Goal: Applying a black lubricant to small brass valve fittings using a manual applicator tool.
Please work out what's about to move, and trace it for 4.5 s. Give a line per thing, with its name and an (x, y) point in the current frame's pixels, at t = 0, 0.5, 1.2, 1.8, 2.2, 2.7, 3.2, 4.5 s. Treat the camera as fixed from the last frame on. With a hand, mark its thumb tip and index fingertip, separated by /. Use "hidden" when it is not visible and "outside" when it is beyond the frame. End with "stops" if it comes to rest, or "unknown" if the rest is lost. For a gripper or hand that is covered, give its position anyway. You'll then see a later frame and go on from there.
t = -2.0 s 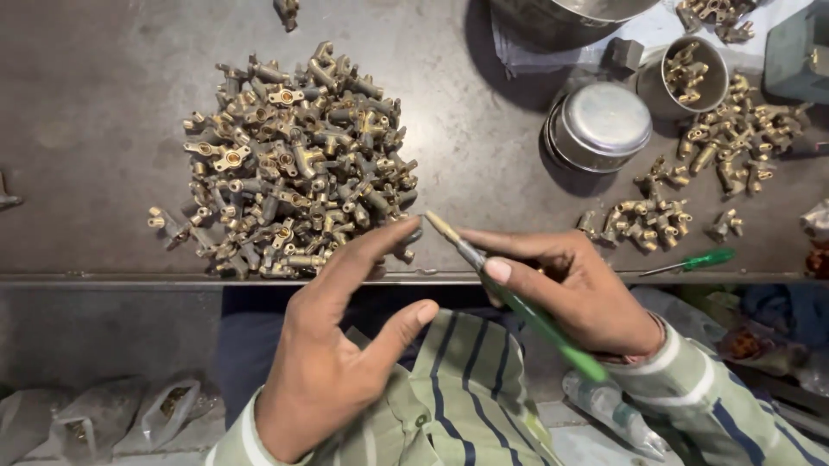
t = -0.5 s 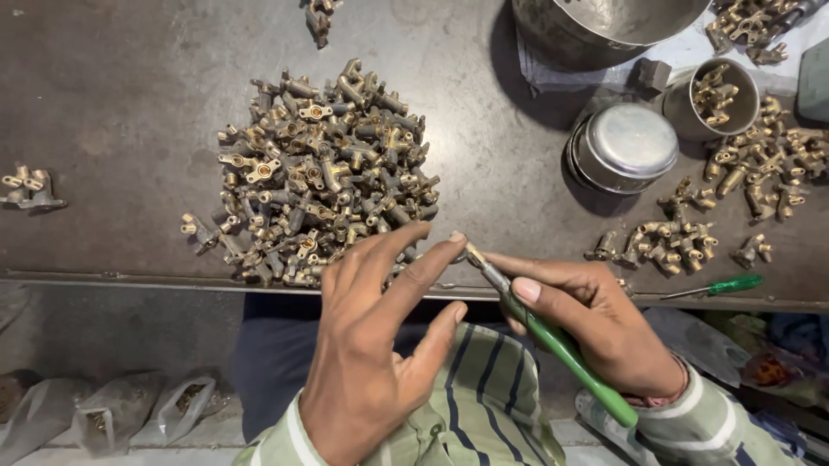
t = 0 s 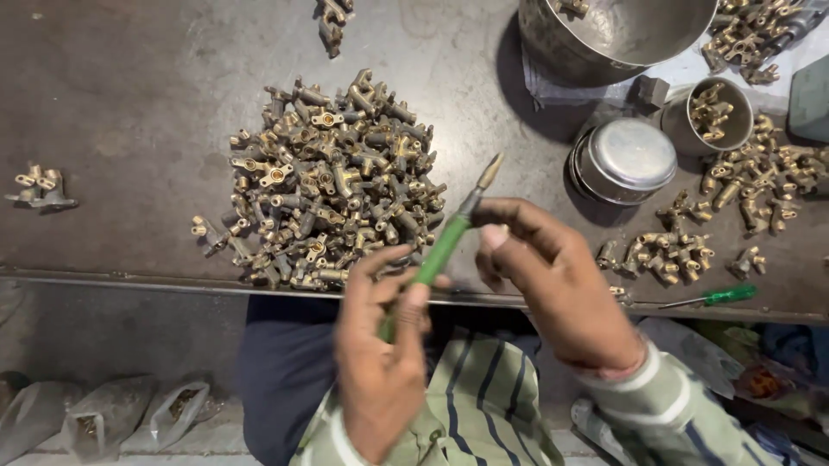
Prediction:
green-handled applicator tool: (437, 256) (458, 266) (453, 266) (468, 280) (461, 284) (454, 277) (466, 302) (330, 291)
brass valve fitting: hidden (536, 217) (513, 231) (529, 225) (553, 203) (518, 235) (536, 230) hidden
left hand: (419, 288)/(404, 247) (415, 294)/(427, 257) (397, 296)/(416, 273) (441, 297)/(434, 259) (448, 297)/(435, 259) (428, 297)/(425, 267) (442, 311)/(447, 275) (328, 315)/(290, 267)
right hand: (492, 235)/(474, 219) (553, 215)/(525, 190) (543, 216)/(527, 208) (556, 213)/(537, 202) (578, 196)/(556, 186) (535, 229)/(519, 220) (570, 214)/(545, 200) (487, 170)/(484, 161)

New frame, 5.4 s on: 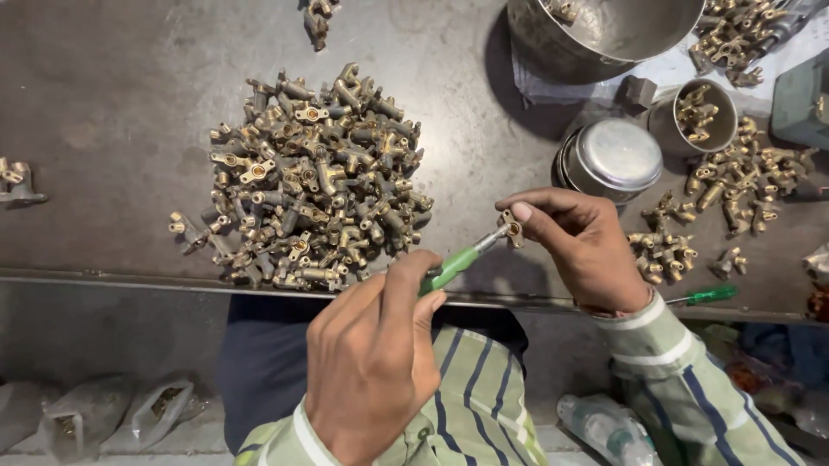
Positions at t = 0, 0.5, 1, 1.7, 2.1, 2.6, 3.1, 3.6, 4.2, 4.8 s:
green-handled applicator tool: (453, 267) (406, 310) (391, 324) (562, 316) (563, 350) (574, 350) (546, 321) (424, 268) (433, 274) (434, 258)
brass valve fitting: (510, 228) (456, 258) (441, 276) hidden hidden hidden hidden (539, 199) (527, 221) (517, 209)
left hand: (431, 293)/(429, 256) (401, 328)/(390, 281) (387, 339)/(370, 304) (448, 326)/(438, 246) (463, 313)/(472, 237) (446, 302)/(470, 234) (470, 317)/(440, 223) (402, 291)/(384, 266) (400, 290)/(398, 256) (391, 287)/(397, 254)
right hand: (519, 214)/(502, 207) (455, 252)/(449, 242) (455, 263)/(447, 236) (540, 266)/(514, 243) (530, 304)/(500, 263) (540, 296)/(504, 263) (532, 268)/(491, 238) (574, 183)/(539, 177) (543, 210)/(512, 170) (542, 210)/(523, 195)

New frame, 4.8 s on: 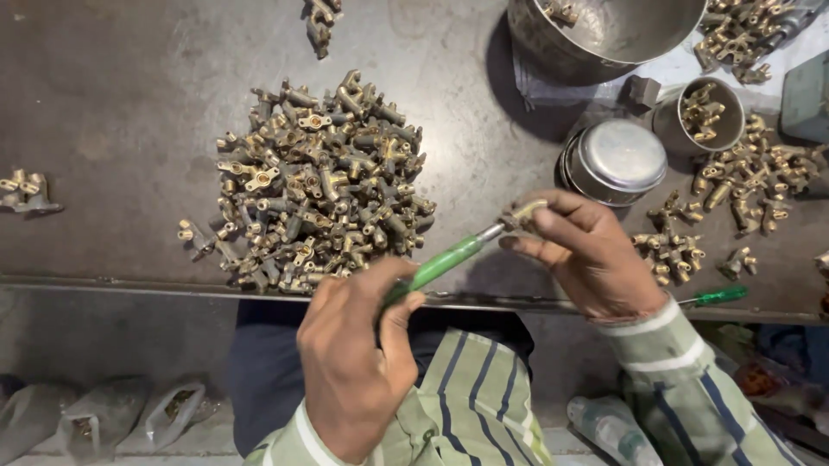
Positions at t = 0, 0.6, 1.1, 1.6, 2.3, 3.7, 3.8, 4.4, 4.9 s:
green-handled applicator tool: (437, 268) (451, 284) (447, 290) (448, 282) (443, 288) (333, 292) (328, 297) (358, 291) (372, 283)
brass valve fitting: (521, 216) (526, 220) (562, 203) (526, 233) (526, 225) hidden hidden hidden hidden
left hand: (396, 297)/(400, 265) (434, 299)/(428, 264) (428, 301)/(419, 269) (415, 306)/(421, 277) (428, 300)/(414, 250) (325, 310)/(293, 279) (323, 312)/(292, 283) (348, 308)/(323, 272) (361, 296)/(334, 262)
right hand: (545, 218)/(526, 203) (545, 220)/(529, 211) (575, 206)/(556, 216) (563, 226)/(528, 217) (553, 226)/(536, 207) (473, 213)/(465, 205) (442, 248)/(437, 241) (675, 257)/(682, 250) unknown

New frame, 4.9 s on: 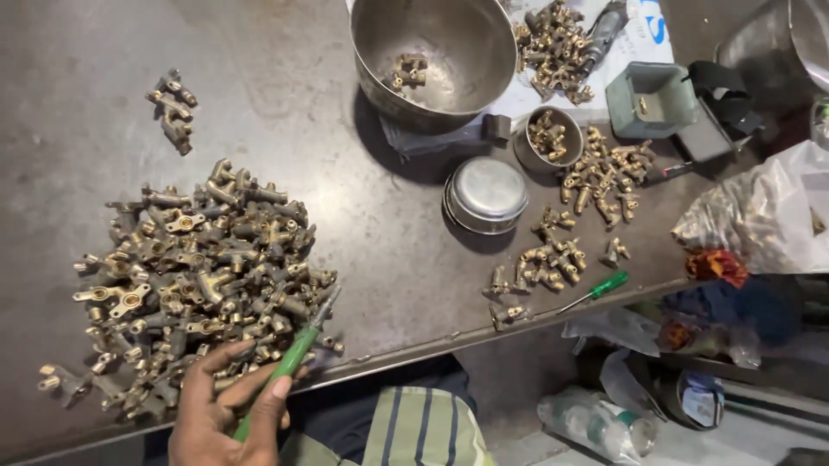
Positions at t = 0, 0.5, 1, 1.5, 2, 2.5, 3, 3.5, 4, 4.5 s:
green-handled applicator tool: (289, 362) (283, 375) (241, 414) (341, 367) (333, 386) (350, 377) (328, 436) (373, 388) (453, 374) (480, 401)
brass valve fitting: hidden hidden hidden (395, 285) (392, 300) (392, 315) (369, 379) (463, 271) hidden hidden
left hand: (279, 379)/(243, 352) (273, 393)/(239, 363) (235, 433)/(196, 407) (340, 389)/(311, 352) (333, 402)/(308, 369) (351, 409)/(329, 368) (321, 451)/(304, 423) (356, 401)/(341, 348) (358, 402)/(339, 329) (359, 400)/(338, 326)

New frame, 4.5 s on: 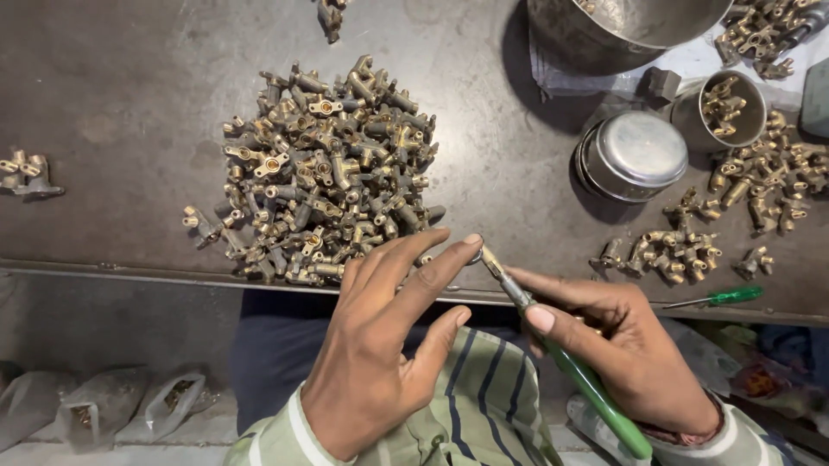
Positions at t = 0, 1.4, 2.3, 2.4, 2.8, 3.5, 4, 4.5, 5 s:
green-handled applicator tool: (574, 366) (413, 275) (417, 287) (415, 293) (454, 284) (452, 275) (444, 288) (459, 306) (436, 301)
brass valve fitting: hidden (525, 238) (511, 241) (515, 240) (535, 221) (524, 224) (526, 236) (575, 211) (520, 254)
left hand: (461, 319)/(469, 239) (396, 290)/(381, 257) (392, 303)/(387, 263) (392, 302)/(380, 262) (422, 302)/(416, 272) (442, 296)/(427, 258) (433, 299)/(414, 252) (432, 316)/(430, 272) (425, 308)/(410, 257)
right hand: (535, 319)/(506, 275) (547, 212)/(516, 195) (541, 238)/(525, 214) (546, 233)/(528, 207) (550, 225)/(538, 210) (551, 222)/(536, 209) (562, 226)/(538, 211) (589, 217)/(571, 195) (557, 256)/(532, 240)

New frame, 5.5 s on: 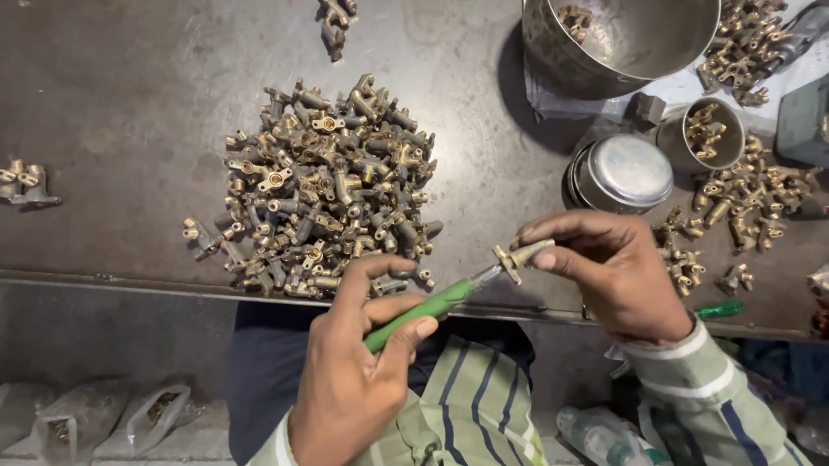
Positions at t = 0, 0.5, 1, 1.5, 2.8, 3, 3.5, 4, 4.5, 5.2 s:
green-handled applicator tool: (427, 309) (417, 304) (360, 326) (389, 315) (400, 342) (429, 336) (522, 340) (579, 380) (594, 381) (435, 285)
brass valve fitting: (429, 229) (429, 229) (426, 236) (469, 253) (439, 299) (508, 259) hidden hidden hidden (533, 258)
left hand: (424, 319)/(404, 264) (412, 321)/(384, 269) (359, 339)/(333, 298) (383, 333)/(358, 287) (393, 358)/(371, 316) (417, 337)/(407, 297) (471, 350)/(442, 270) (472, 340)/(488, 268) (462, 336)/(497, 270) (418, 306)/(403, 269)
right hand: (543, 260)/(533, 240) (721, 38)/(720, 22) (450, 246)/(447, 227) (486, 259)/(477, 236) (478, 269)/(461, 244) (519, 249)/(497, 233) (526, 296)/(493, 274) (549, 318)/(511, 290) (561, 310)/(511, 291) (545, 242)/(512, 228)

